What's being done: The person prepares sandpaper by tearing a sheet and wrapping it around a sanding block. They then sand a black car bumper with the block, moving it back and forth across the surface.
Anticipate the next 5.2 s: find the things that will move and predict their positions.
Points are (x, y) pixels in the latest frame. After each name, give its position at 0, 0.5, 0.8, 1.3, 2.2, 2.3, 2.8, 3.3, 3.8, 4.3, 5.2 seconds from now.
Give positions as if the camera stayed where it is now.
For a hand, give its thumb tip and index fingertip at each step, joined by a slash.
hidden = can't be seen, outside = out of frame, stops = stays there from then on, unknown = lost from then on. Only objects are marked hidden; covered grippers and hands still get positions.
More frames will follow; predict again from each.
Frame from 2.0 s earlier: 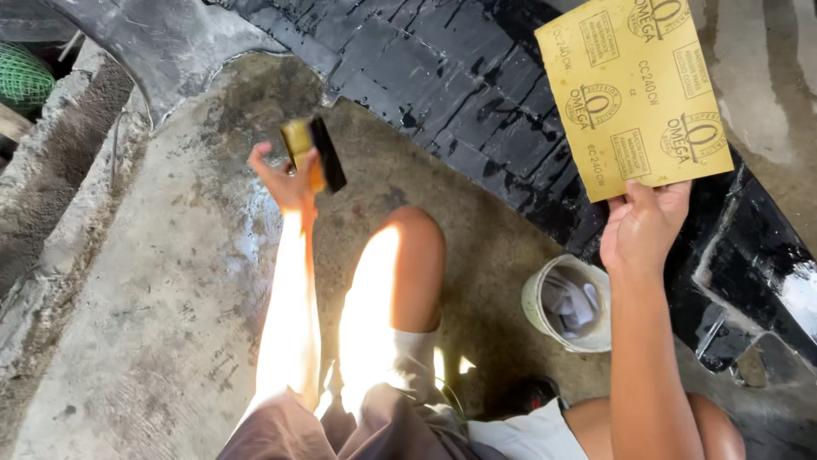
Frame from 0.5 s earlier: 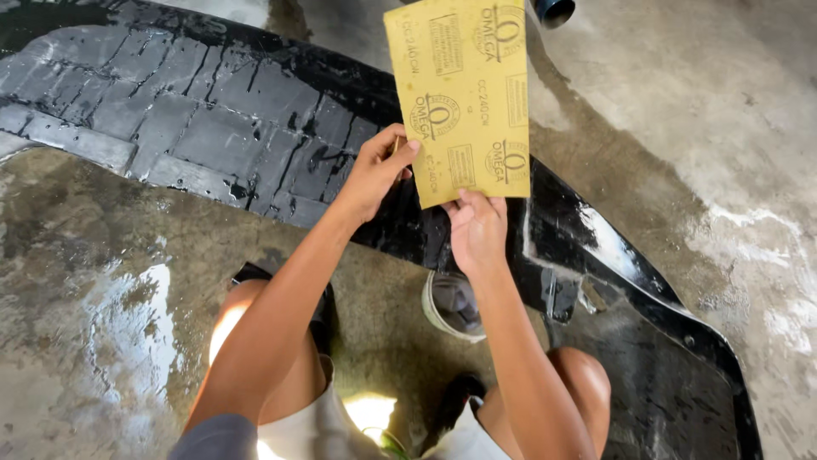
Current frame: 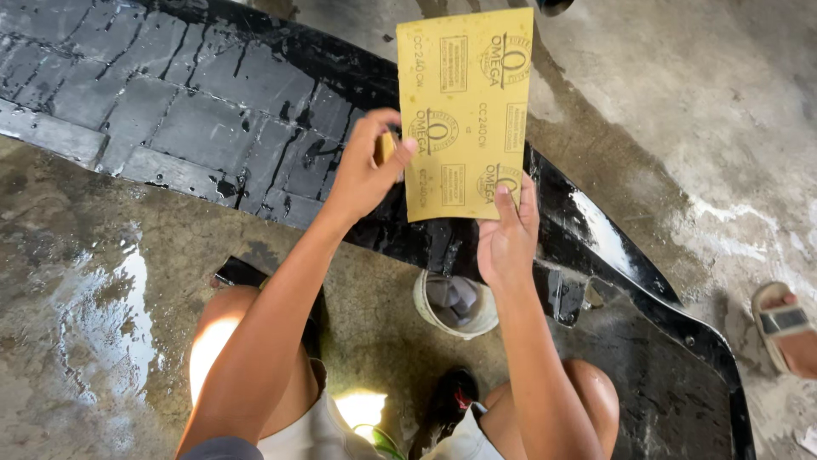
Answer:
sandpaper sheet with yellow printed back: (465, 115) (502, 104) (507, 104) (522, 100) (518, 100) (520, 104) (522, 105) (522, 100) (508, 94) (482, 90) (519, 78)
yellow square sanding block: (386, 148) (426, 201) (420, 208) (411, 203) (441, 165) (441, 167) (441, 167) (437, 168) (432, 173) (444, 181) (470, 177)
left hand: (404, 145)/(403, 126) (433, 176)/(424, 142) (417, 159)/(409, 145) (412, 213)/(412, 172) (445, 170)/(433, 146) (456, 190)/(434, 148) (436, 199)/(439, 146) (435, 183)/(428, 128) (433, 180)/(434, 141) (444, 193)/(446, 154) (461, 208)/(446, 133)
right hand: (502, 188)/(507, 169) (509, 188)/(517, 170) (508, 186)/(516, 169) (510, 187)/(524, 171) (500, 188)/(516, 165) (499, 187)/(517, 166) (499, 190)/(517, 168) (502, 191)/(519, 168) (501, 191)/(510, 164) (458, 208)/(471, 181) (467, 210)/(506, 181)

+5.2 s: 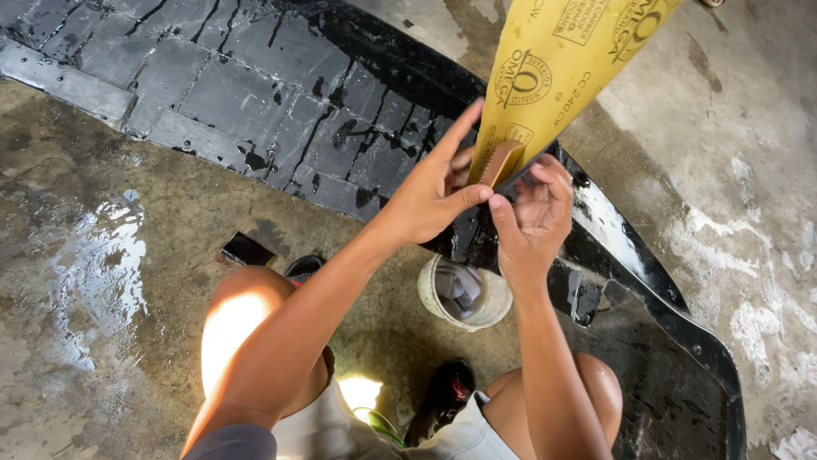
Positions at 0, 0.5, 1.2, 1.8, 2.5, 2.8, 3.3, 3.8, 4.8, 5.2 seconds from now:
sandpaper sheet with yellow printed back: (562, 64) (543, 71) (555, 74) (558, 76) (494, 117) (464, 123) (429, 135) (514, 156) (557, 158) (504, 165)
yellow square sanding block: (500, 164) (489, 165) (470, 161) (475, 177) (418, 105) (400, 103) (367, 102) (444, 134) (485, 175) (443, 137)
left hand: (488, 195)/(479, 116) (485, 186)/(472, 149) (467, 161)/(450, 125) (480, 180)/(460, 147) (398, 98)/(396, 76) (373, 87)/(377, 73) (331, 87)/(330, 56) (435, 131)/(427, 113) (501, 204)/(497, 144) (446, 139)/(427, 88)
right hand: (494, 196)/(537, 170) (491, 209)/(537, 172) (540, 180)/(567, 162) (556, 184)/(581, 167) (551, 185)/(566, 168) (529, 195)/(542, 175) (494, 204)/(501, 182) (614, 194)/(607, 158) (676, 183)/(640, 176) (629, 216)/(590, 214)

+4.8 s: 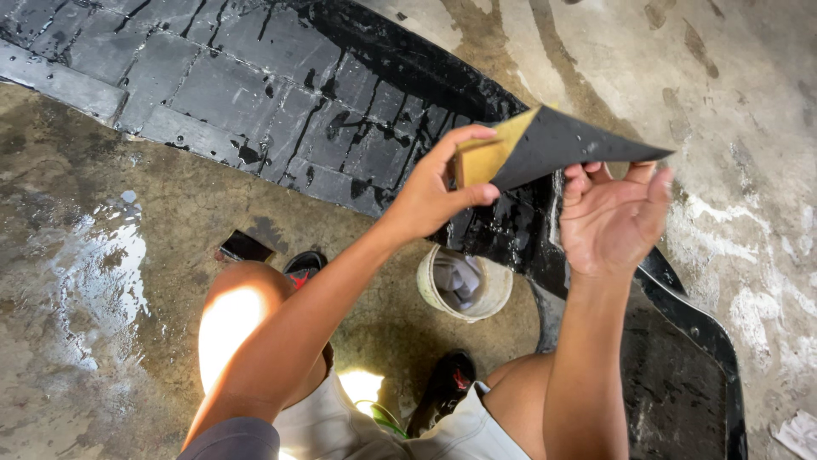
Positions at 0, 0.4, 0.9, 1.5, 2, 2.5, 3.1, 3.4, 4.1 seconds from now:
sandpaper sheet with yellow printed back: (549, 143) (497, 152) (513, 201) (491, 202) (491, 193) (471, 213) (493, 219) (526, 210) (482, 226)
yellow square sanding block: (477, 162) (435, 126) (465, 152) (455, 156) (464, 152) (450, 160) (460, 164) (431, 140) (426, 141)
left hand: (495, 192)/(489, 132) (439, 128)/(418, 77) (471, 157)/(460, 108) (467, 155)/(452, 123) (473, 144)/(463, 108) (447, 145)/(436, 99) (464, 193)/(453, 140) (437, 169)/(419, 117) (440, 147)/(435, 131)
right hand: (668, 165)/(632, 159) (622, 199)/(584, 199) (553, 191)/(569, 161) (525, 189)/(527, 166) (510, 186)/(521, 154) (494, 183)/(503, 143) (526, 177)/(503, 162) (572, 170)/(541, 167) (464, 198)/(486, 162)

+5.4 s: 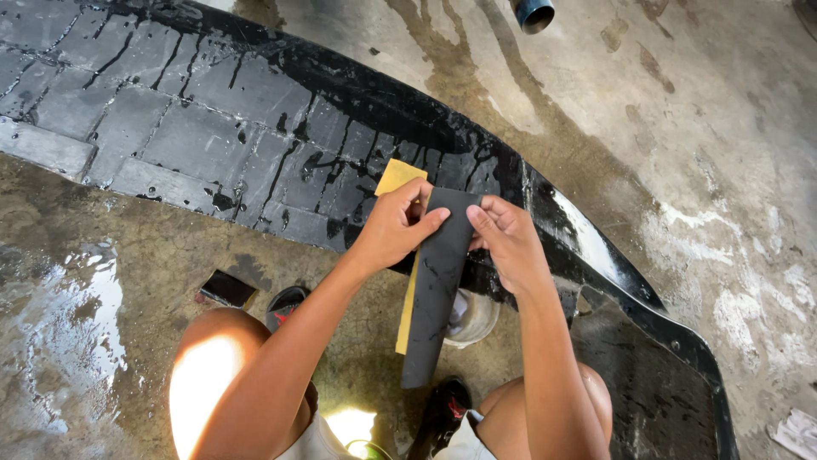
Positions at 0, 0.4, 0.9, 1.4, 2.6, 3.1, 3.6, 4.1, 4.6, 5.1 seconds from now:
sandpaper sheet with yellow printed back: (434, 284) (436, 289) (432, 291) (433, 288) (433, 255) (434, 242) (431, 231) (435, 226) (440, 223) (446, 219)
left hand: (445, 213)/(426, 212) (442, 208)/(423, 216) (440, 206)/(419, 217) (438, 208)/(446, 189) (404, 183)/(405, 166) (391, 175)/(390, 160) (386, 170)/(380, 154) stops
right hand: (470, 208)/(464, 217) (469, 213)/(463, 217) (468, 208)/(458, 222) (461, 216)/(451, 234) (449, 236)/(454, 259) (461, 240)/(469, 265) (470, 239)/(485, 256) (477, 244)/(494, 259) (484, 254)/(508, 265) (504, 261)/(517, 269)

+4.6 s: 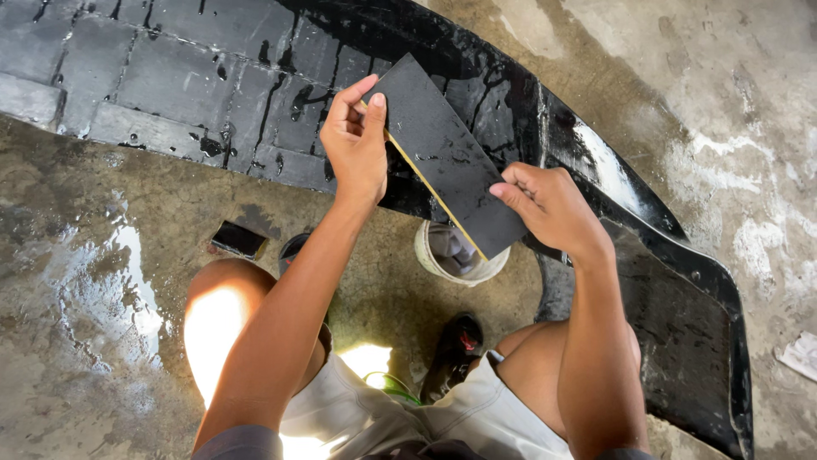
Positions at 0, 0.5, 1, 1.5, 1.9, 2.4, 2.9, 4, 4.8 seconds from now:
sandpaper sheet with yellow printed back: (443, 157) (449, 152) (448, 135) (487, 124) (487, 130) (485, 163) (437, 174) (460, 164) (470, 166)
left hand: (382, 98)/(376, 79) (383, 99)/(375, 79) (380, 97)/(370, 74) (397, 109)/(391, 107) (397, 111)/(389, 108) (440, 134)/(435, 106) (521, 167)/(512, 160) (510, 157)/(507, 151) (459, 150)/(455, 149)
right hand: (491, 188)/(516, 200) (512, 195)/(526, 204) (539, 195)/(539, 189) (602, 143)/(598, 148) (594, 137)/(594, 138) (580, 141)/(570, 147) (548, 160)/(543, 160) (544, 161)/(545, 162) (523, 158)/(530, 157)

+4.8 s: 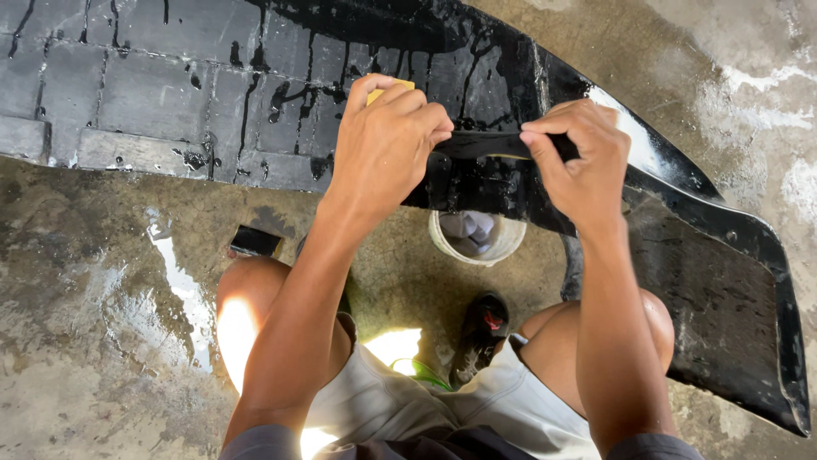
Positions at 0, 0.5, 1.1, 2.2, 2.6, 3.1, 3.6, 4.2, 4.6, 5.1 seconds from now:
sandpaper sheet with yellow printed back: (462, 144) (467, 171) (466, 176) (467, 174) (429, 139) (424, 136) (422, 163) (426, 145) (424, 134) (419, 157)
left hand: (448, 129)/(443, 128) (478, 148)/(478, 143) (475, 153)/(479, 151) (466, 162)/(467, 160) (452, 147)/(450, 146) (475, 161)/(474, 154) (470, 152)/(471, 149) (469, 158)/(474, 149) (468, 157)/(478, 145) (469, 149)/(474, 150)
right hand: (520, 128)/(527, 125) (492, 145)/(504, 151) (504, 148)/(514, 155) (495, 152)/(511, 155) (508, 143)/(521, 145) (490, 143)/(500, 153) (491, 148)/(501, 146) (498, 143)/(500, 148) (500, 143)/(506, 147) (499, 146)/(507, 144)

